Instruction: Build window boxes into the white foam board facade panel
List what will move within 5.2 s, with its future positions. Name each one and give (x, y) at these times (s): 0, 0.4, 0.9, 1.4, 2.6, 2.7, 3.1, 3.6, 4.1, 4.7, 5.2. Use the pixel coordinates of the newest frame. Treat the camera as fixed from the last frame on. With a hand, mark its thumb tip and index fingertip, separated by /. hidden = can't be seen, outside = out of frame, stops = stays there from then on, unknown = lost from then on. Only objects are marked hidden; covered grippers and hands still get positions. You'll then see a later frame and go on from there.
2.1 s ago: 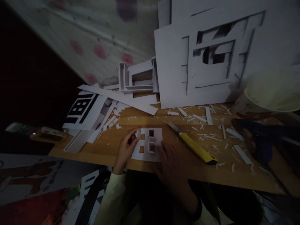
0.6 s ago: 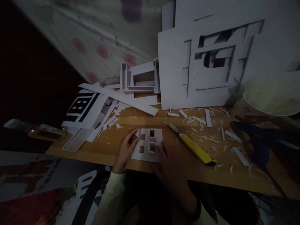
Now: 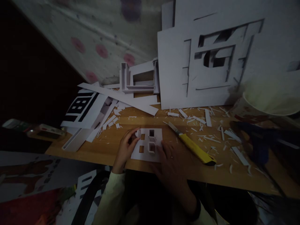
white foam board facade panel with four windows: (147, 144) (147, 144) (147, 144) (147, 144) (147, 144) (147, 144) (146, 130) (200, 145) (195, 159) (192, 155) (175, 149)
left hand: (139, 137)/(139, 129) (139, 137)/(139, 128) (139, 137)/(139, 129) (139, 137)/(139, 129) (135, 133)/(137, 131) (135, 133)/(137, 130) (130, 131)/(125, 125) (173, 168)/(146, 135) (160, 172)/(149, 138) (153, 169)/(146, 138) (154, 155)/(153, 146)
right hand: (152, 161)/(157, 147) (152, 161)/(157, 147) (153, 161)/(157, 147) (153, 162)/(157, 147) (154, 161)/(157, 146) (155, 160)/(157, 146) (167, 155)/(174, 141) (221, 165)/(211, 148) (228, 182)/(210, 155) (223, 177)/(207, 151) (193, 159)/(185, 150)

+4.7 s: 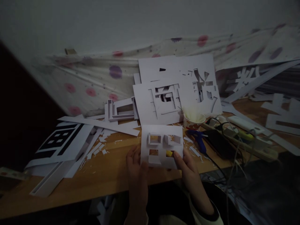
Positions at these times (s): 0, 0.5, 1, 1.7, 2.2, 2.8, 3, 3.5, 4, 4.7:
white foam board facade panel with four windows: (162, 146) (155, 152) (139, 158) stops
yellow utility knife: (169, 153) (168, 153) (166, 153) (182, 146) (181, 148) (180, 148) (180, 148) (171, 148) (170, 148) (169, 149)
long white foam board strip: (99, 124) (99, 124) (99, 124) (97, 124) (98, 124) (108, 132) (113, 133) stops
left hand: (142, 157)/(134, 146) (141, 160)/(140, 158) (128, 165)/(127, 164) (117, 136)/(122, 128) (118, 128)/(124, 127) (139, 130)/(141, 131) (144, 134)/(146, 134) (147, 138)/(147, 135) stops
right hand: (175, 151)/(169, 144) (165, 152)/(161, 152) (168, 155)/(171, 150) (183, 153)/(183, 150) (179, 153)/(182, 150) (177, 152)/(183, 148) (177, 152)/(181, 147) (175, 158)/(173, 148) (175, 161)/(172, 148) (173, 160)/(170, 145)

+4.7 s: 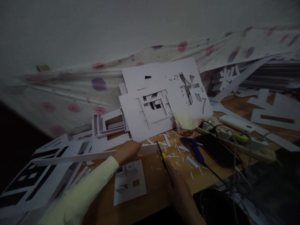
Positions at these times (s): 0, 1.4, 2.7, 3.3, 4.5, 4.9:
yellow utility knife: (165, 162) (161, 159) (159, 158) (159, 159) (165, 163) (177, 167)
long white foam board strip: (99, 156) (98, 155) (99, 156) (98, 158) hidden (82, 157)
right hand: (170, 177)/(164, 159) (169, 178)/(162, 159) (164, 180)/(162, 158) (165, 179)/(160, 159) (168, 176)/(164, 157) (177, 174)/(176, 166)

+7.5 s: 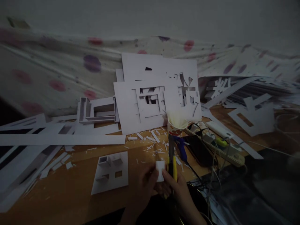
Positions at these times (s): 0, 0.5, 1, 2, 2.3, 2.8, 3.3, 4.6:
yellow utility knife: (173, 162) (172, 168) (176, 178) (170, 188) (172, 186) (168, 181) (162, 201) (156, 206)
small white foam board rectangle: (160, 171) (162, 179) hidden hidden (162, 187) (159, 188) (136, 185) hidden
left hand: (159, 169)/(160, 167) (160, 172)/(160, 175) unknown
right hand: (163, 169)/(163, 174) (161, 176)/(162, 185) (164, 178)/(165, 179) (164, 176)/(166, 191) (164, 176)/(166, 189) (158, 172)/(164, 185) (154, 186)/(160, 205) (151, 188)/(156, 208)

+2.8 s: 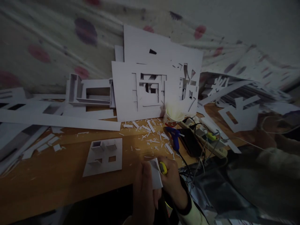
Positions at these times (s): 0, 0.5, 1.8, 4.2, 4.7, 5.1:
yellow utility knife: (162, 167) (157, 185) (152, 189) (154, 182) (154, 182) (152, 169)
small white foam board rectangle: (155, 173) (134, 170) hidden (142, 182) (142, 180) (146, 187)
left hand: (148, 163)/(157, 175) (129, 156)/(135, 166) unknown
right hand: (154, 159)/(158, 171) (150, 171)/(155, 188) (148, 173)/(151, 191) (145, 171)/(151, 186) (144, 169)/(151, 184) (143, 160)/(150, 174)

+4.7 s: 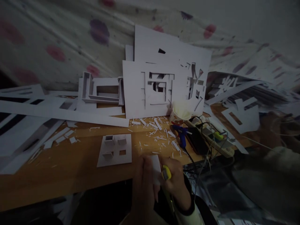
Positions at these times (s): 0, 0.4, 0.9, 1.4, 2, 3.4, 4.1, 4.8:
yellow utility knife: (165, 173) (163, 162) (171, 164) (174, 166) (161, 174) (163, 169) (162, 164) (164, 169)
small white foam board rectangle: (155, 170) (159, 176) (149, 154) (150, 155) (146, 157) (150, 162) (152, 164) (154, 166)
left hand: (150, 160)/(156, 168) (152, 164)/(155, 168) (145, 149)/(146, 157) (147, 150)/(147, 156) (142, 152)/(145, 154) (149, 156)/(151, 157) (149, 158)/(151, 157) (152, 158)/(154, 158)
right hand: (157, 161)/(162, 175) (155, 153)/(160, 166) (162, 157)/(161, 165) (161, 161)/(160, 167) (153, 182)/(158, 179) (161, 176)/(159, 174) (161, 168)/(158, 169) (165, 172)/(162, 174)

